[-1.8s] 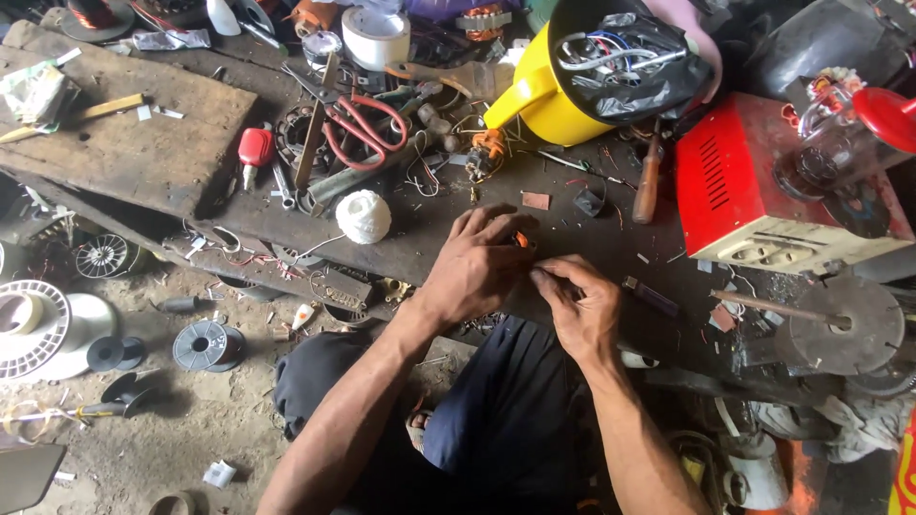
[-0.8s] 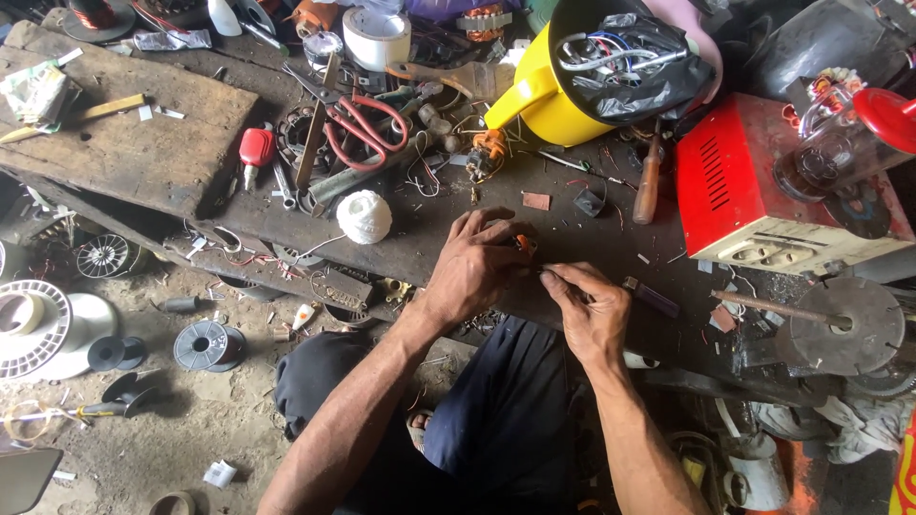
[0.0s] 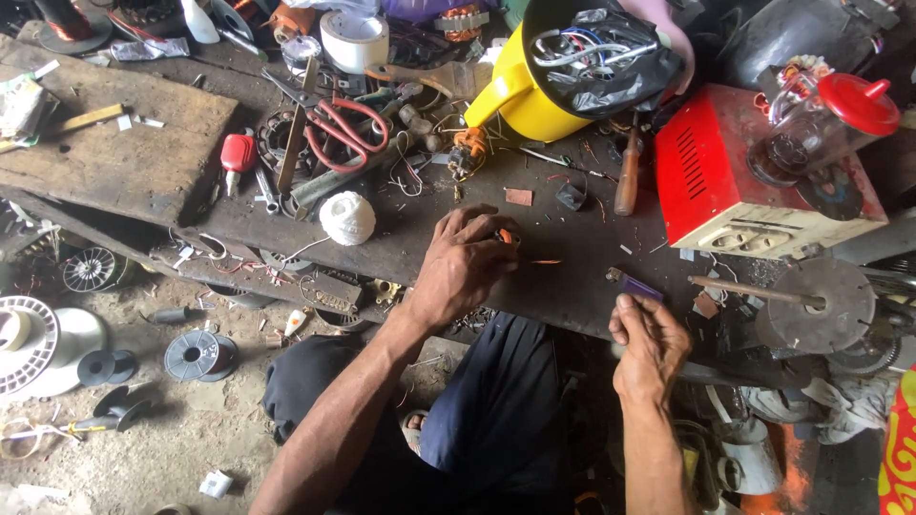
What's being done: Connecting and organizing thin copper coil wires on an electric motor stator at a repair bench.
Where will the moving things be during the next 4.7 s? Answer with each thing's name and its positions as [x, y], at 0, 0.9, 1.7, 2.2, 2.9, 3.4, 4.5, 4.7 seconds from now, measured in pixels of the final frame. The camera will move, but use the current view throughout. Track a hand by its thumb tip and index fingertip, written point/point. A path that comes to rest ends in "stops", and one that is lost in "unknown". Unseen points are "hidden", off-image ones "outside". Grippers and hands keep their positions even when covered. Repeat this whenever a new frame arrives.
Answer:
left hand: [515, 264]/[516, 258] [490, 262]/[497, 246] [460, 268]/[463, 296] [467, 285]/[464, 304] [437, 300]/[438, 313] [459, 279]/[462, 287] [475, 270]/[478, 257] [461, 269]/[465, 258]
right hand: [622, 299]/[623, 295] [514, 268]/[510, 257] [504, 278]/[502, 278] [495, 282]/[496, 280] [503, 264]/[501, 258] [484, 264]/[478, 266] [478, 309]/[472, 313] [470, 308]/[461, 312]

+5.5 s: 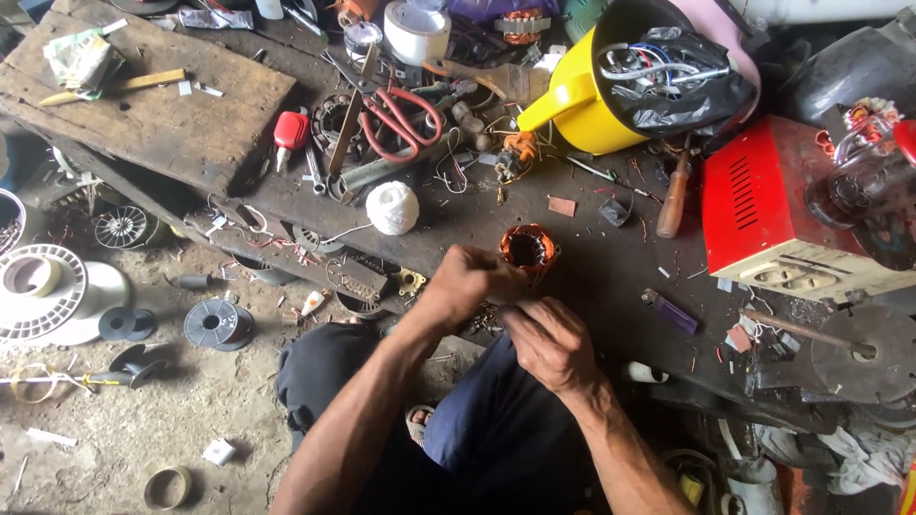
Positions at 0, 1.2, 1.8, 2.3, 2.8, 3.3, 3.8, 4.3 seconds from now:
left hand: [522, 282]/[529, 289] [483, 245]/[492, 226] [558, 277]/[560, 270] [547, 269]/[554, 267] [553, 282]/[555, 270] stops
right hand: [507, 309]/[498, 313] [584, 308]/[584, 308] [616, 294]/[617, 287] [545, 300]/[535, 276] [577, 282]/[571, 273] [582, 275]/[580, 272] [578, 270]/[567, 270] [572, 271]/[567, 268]

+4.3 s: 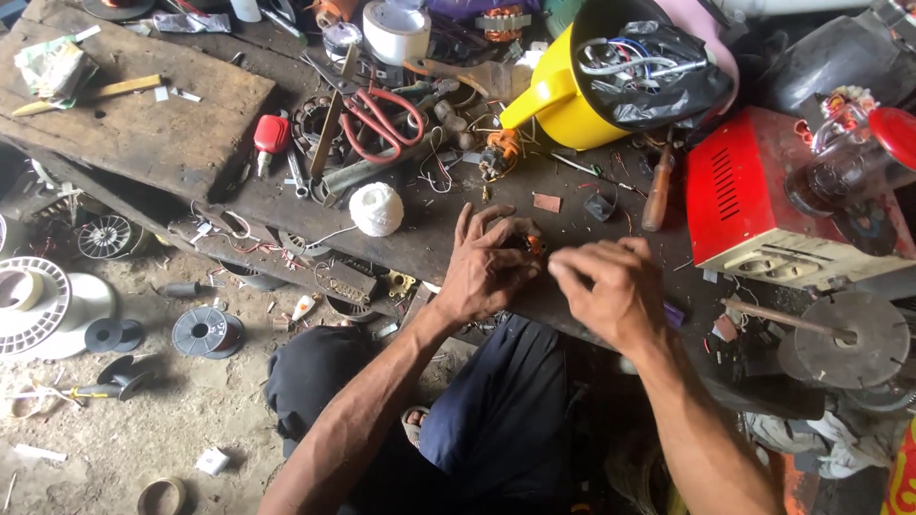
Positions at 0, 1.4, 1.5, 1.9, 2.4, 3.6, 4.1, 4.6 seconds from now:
left hand: [537, 273]/[537, 268] [535, 275]/[537, 271] [536, 276]/[536, 271] [538, 279]/[538, 273] [539, 280]/[539, 269] [486, 308]/[485, 320] [492, 316]/[499, 308] [505, 283]/[516, 278]
right hand: [557, 269]/[551, 265] [549, 286]/[545, 284] [548, 276]/[543, 273] [560, 274]/[554, 278] [573, 259]/[572, 274] [527, 298]/[523, 296] [514, 308]/[505, 304] [584, 301]/[589, 285]

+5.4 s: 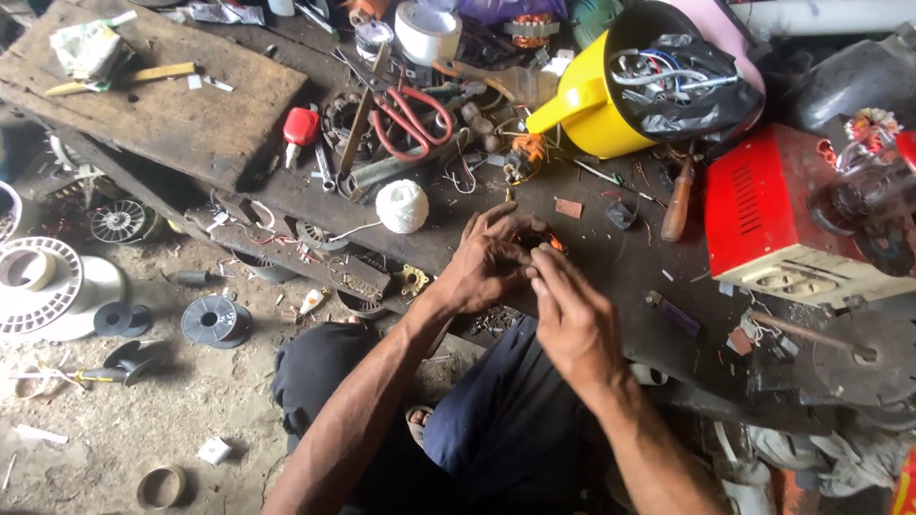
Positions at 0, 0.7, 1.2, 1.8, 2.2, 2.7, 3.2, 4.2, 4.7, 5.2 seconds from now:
right hand: [537, 283]/[532, 256] [553, 278]/[548, 276] [553, 279]/[551, 282] [549, 279]/[548, 281] [548, 274]/[547, 270] [567, 264]/[568, 267] [571, 269]/[569, 272] [570, 268]/[567, 268] [552, 290]/[544, 292] [575, 291]/[569, 301]

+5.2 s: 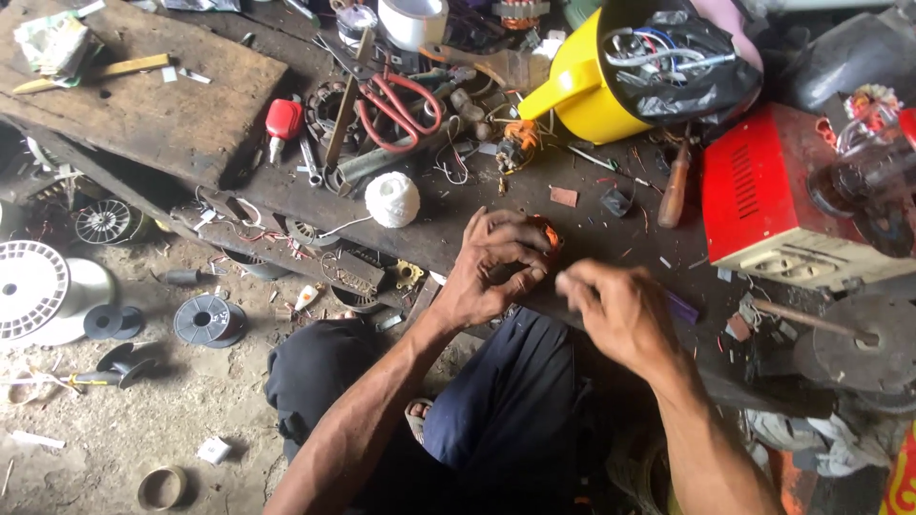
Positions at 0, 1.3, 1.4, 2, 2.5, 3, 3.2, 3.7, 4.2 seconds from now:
red-handled scissors: [382, 99] [382, 99] [382, 99] [382, 99] [382, 99] [393, 104] [403, 98] [409, 110] [413, 107]
left hand: [544, 276]/[549, 271] [393, 296]/[397, 273] [396, 301]/[401, 282] [405, 309]/[407, 285] [355, 274]/[360, 247] [203, 9]/[197, 7] outside outside outside

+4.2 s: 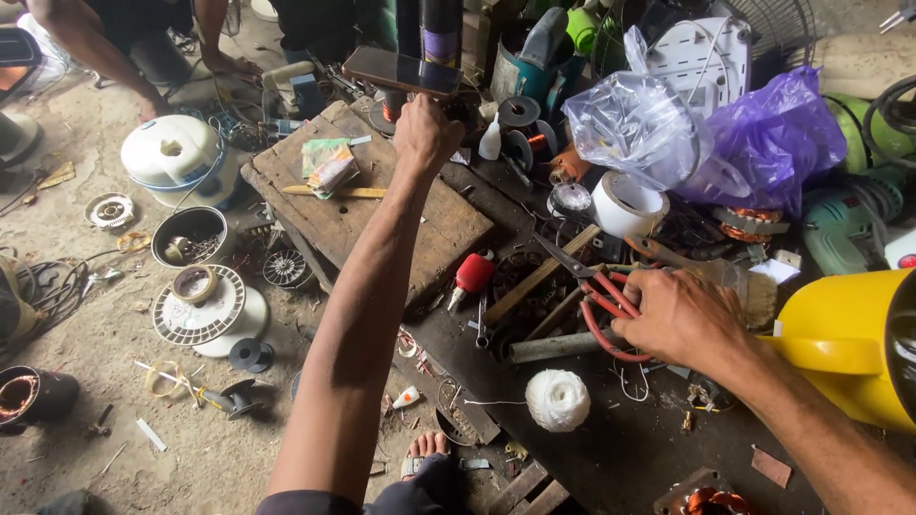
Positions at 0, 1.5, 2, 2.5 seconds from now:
red-handled scissors: [597, 290] hidden [435, 117] [454, 118]
right hand: [620, 322]/[633, 311] [427, 116]/[418, 115] [423, 118]/[435, 137] [446, 120]/[443, 134]

